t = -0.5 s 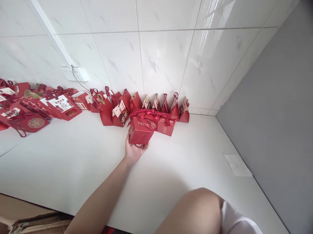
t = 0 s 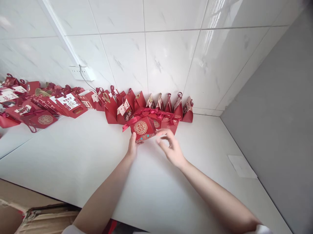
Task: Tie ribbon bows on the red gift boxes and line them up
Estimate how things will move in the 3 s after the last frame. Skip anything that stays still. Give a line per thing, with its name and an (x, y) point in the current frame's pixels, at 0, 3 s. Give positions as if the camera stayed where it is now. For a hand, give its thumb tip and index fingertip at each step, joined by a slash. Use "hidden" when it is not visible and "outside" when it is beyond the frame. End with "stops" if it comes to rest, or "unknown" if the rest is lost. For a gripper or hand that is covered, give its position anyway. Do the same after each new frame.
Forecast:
right hand: (156, 144)/(155, 139) (168, 151)/(170, 141)

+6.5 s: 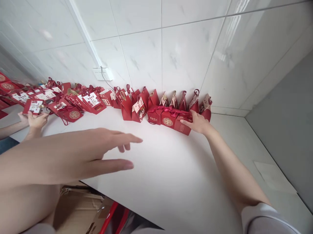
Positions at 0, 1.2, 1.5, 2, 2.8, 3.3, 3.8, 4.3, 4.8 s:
red gift box with ribbon bow and printed characters: (184, 123) (171, 153) (169, 156) (169, 156) (169, 157) (168, 157) stops
left hand: (122, 158)/(128, 136) (165, 143)/(166, 134) (164, 146)/(160, 146) (166, 141)/(165, 144) (163, 145)/(164, 141) (164, 145)/(165, 144) (164, 145)/(165, 144) (165, 145)/(164, 146) (165, 148)/(165, 147)
right hand: (182, 119)/(191, 109) (179, 140)/(173, 135) (179, 142)/(171, 140) (179, 146)/(174, 144) (178, 143)/(177, 144) (182, 153)/(184, 152) (177, 157)/(184, 154) (176, 152)/(180, 159) (175, 152)/(180, 159)

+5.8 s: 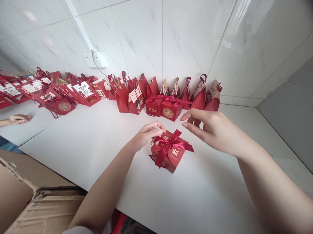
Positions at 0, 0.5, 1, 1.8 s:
left hand: (164, 131)/(164, 134) (169, 139)/(166, 141) (169, 144)/(168, 144) (164, 139)/(167, 137)
right hand: (183, 127)/(184, 128) (182, 150)/(187, 148) (184, 148)/(183, 154) (197, 144)/(193, 141)

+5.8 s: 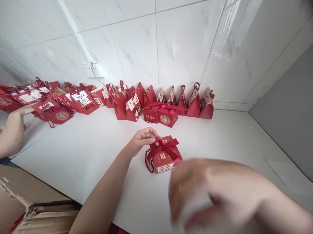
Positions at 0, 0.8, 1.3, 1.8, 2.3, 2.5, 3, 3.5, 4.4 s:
left hand: (156, 139)/(156, 137) (160, 139)/(161, 139) (164, 145)/(165, 146) (165, 147)/(166, 149) (165, 147)/(165, 150) (167, 149)/(164, 150) (159, 149)/(163, 139) (156, 138)/(159, 136) (157, 141)/(159, 137)
right hand: (169, 190)/(167, 186) (163, 169)/(160, 174) (166, 171)/(164, 183) (159, 174)/(158, 183) (159, 182)/(157, 190) (160, 199)/(162, 198) (174, 146)/(169, 147) (157, 147)/(161, 147) (158, 152)/(162, 149)

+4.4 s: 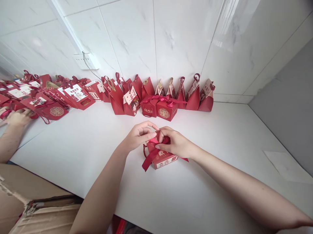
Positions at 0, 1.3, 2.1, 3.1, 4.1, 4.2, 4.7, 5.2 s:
red gift box with ribbon bow and printed characters: (162, 152) (162, 150) (161, 147) (162, 147) (164, 148) (162, 147) (159, 146) (158, 146)
right hand: (157, 147)/(161, 144) (179, 151)/(193, 153) (170, 144)/(187, 148) (175, 142)/(174, 148) (181, 155)/(183, 165) (179, 153)/(177, 164) (170, 140)/(178, 150) (169, 141)/(176, 161)

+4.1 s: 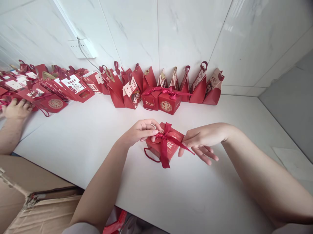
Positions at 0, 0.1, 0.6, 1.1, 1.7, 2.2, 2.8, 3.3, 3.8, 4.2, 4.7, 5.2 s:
red gift box with ribbon bow and printed characters: (165, 142) (163, 142) (160, 141) (159, 140) (162, 141) (162, 142) (163, 144) (166, 146) (164, 146) (165, 148) (165, 150) (165, 150)
left hand: (159, 131)/(160, 132) (158, 130)/(158, 131) (155, 126)/(155, 128) (155, 126)/(155, 128) (158, 129)/(158, 131) (159, 130)/(161, 133) (161, 133)/(162, 135) (160, 132)/(162, 133) (161, 131)/(162, 132) (163, 138)/(163, 135) (160, 133)/(164, 130) (158, 134)/(160, 134)
right hand: (184, 149)/(185, 160) (181, 148)/(179, 159) (172, 135)/(180, 144) (171, 135)/(177, 155) (175, 128)/(173, 128) (170, 135)/(169, 137) (175, 130)/(177, 139) (199, 145)/(194, 150) (179, 145)/(185, 148) (186, 146)/(188, 146) (161, 141)/(163, 140) (160, 144)/(167, 145)

